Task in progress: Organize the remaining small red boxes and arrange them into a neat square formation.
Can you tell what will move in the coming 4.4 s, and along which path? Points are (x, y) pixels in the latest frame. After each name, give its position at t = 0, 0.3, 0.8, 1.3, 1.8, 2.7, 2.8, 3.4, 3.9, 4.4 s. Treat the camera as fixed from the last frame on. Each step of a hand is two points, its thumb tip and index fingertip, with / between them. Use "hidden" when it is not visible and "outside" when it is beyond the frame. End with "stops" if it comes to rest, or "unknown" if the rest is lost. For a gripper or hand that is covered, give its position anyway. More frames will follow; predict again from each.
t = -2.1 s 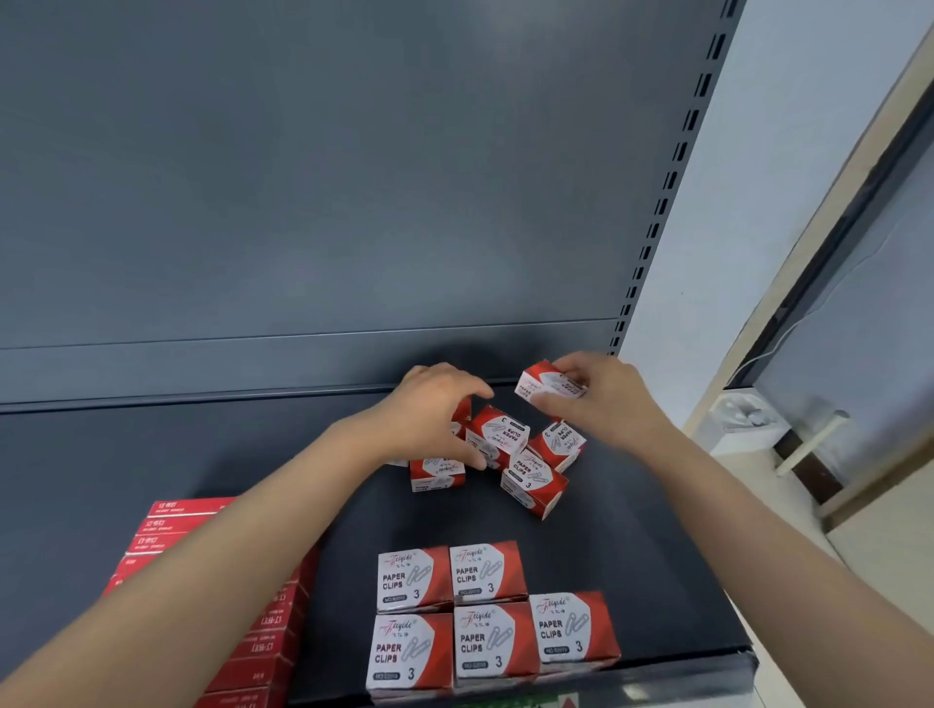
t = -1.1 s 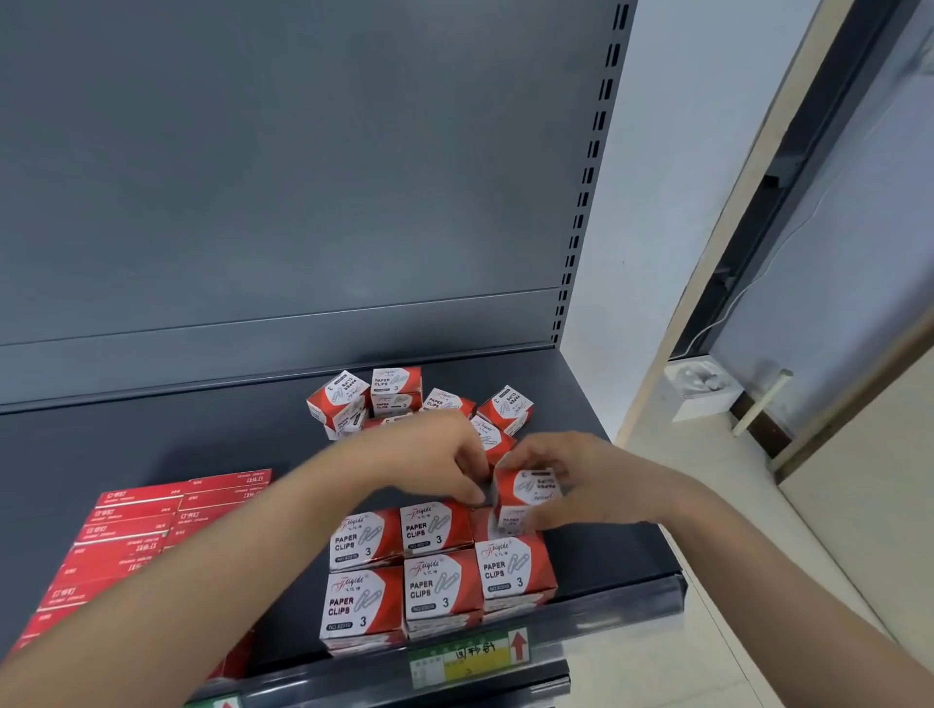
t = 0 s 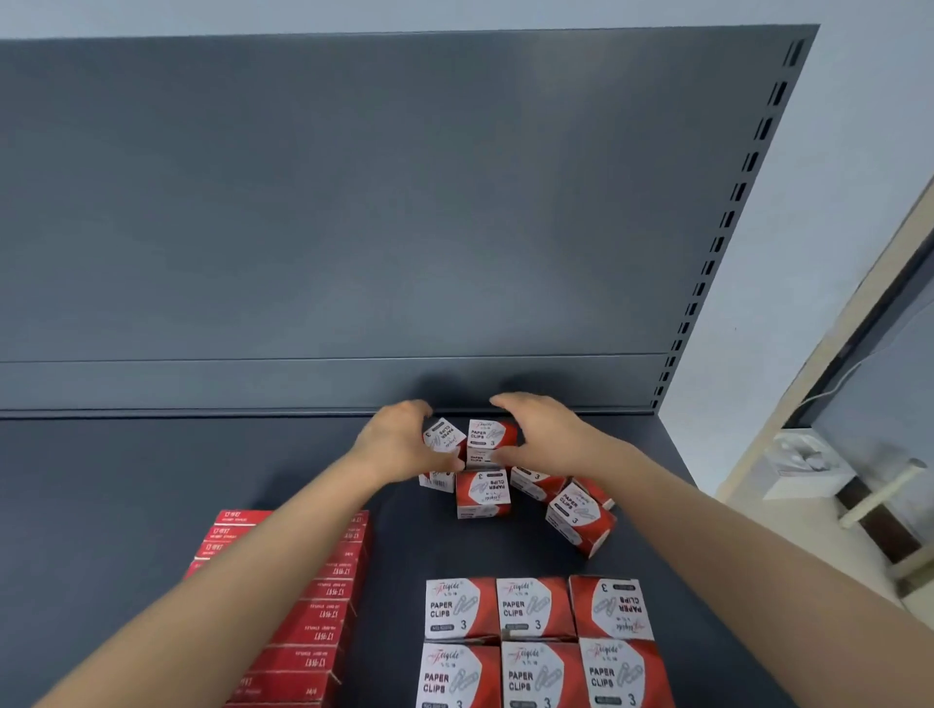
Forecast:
red and white paper clip box: (444, 436) (422, 429) (434, 545) (455, 555) hidden hidden hidden hidden hidden hidden
red and white paper clip box: (492, 436) (497, 435) (512, 493) (478, 513) (457, 554) stops
red and white paper clip box: (438, 477) (438, 477) (438, 477) (438, 477) (438, 477) (443, 440) (488, 451) (526, 563) hidden hidden
red and white paper clip box: (483, 493) (483, 493) (483, 493) (483, 493) (483, 493) (513, 461) (553, 423) (549, 522) (534, 555) (533, 552)
left hand: (464, 463)/(433, 414) (433, 448)/(417, 425) (461, 490)/(427, 502) (442, 515)/(425, 543) (463, 548)/(450, 550) (457, 446)/(442, 404) (491, 453)/(490, 420) (511, 548)/(519, 540) (484, 550)/(487, 555) (535, 472)/(555, 420)
right hand: (489, 450)/(488, 395) (487, 463)/(486, 427) (500, 522)/(511, 483) (466, 538)/(473, 496) (460, 535)/(453, 532) (489, 476)/(512, 448) (534, 442)/(554, 420) (534, 544)/(534, 500) (530, 538)/(522, 534) (576, 514)/(603, 493)

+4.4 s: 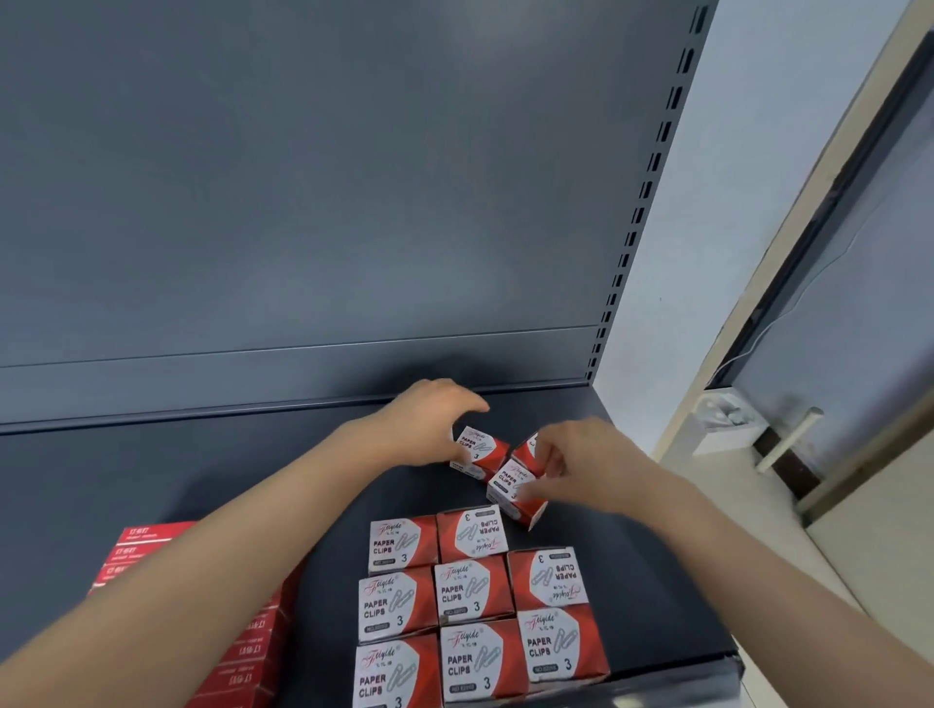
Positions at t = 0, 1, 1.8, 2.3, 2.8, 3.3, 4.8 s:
red and white paper clip box: (479, 451) (538, 533) hidden hidden hidden hidden hidden
red and white paper clip box: (517, 491) (581, 490) (535, 524) stops
red and white paper clip box: (425, 435) (425, 435) (438, 434) (388, 505) (351, 537) (351, 537) hidden
red and white paper clip box: (531, 451) (531, 451) (536, 448) (488, 448) (419, 427) (391, 487) (406, 499)
left hand: (473, 452)/(491, 398) (542, 520)/(535, 505) (440, 460)/(442, 414) (409, 503)/(409, 484) (415, 411)/(405, 446) (387, 467)/(392, 472) (343, 505)/(358, 514)
right hand: (514, 490)/(540, 467) (579, 504)/(583, 478) (552, 452)/(512, 420) (488, 473)/(480, 437) (393, 434)/(411, 402) (397, 459)/(426, 479) (556, 444)/(547, 434)

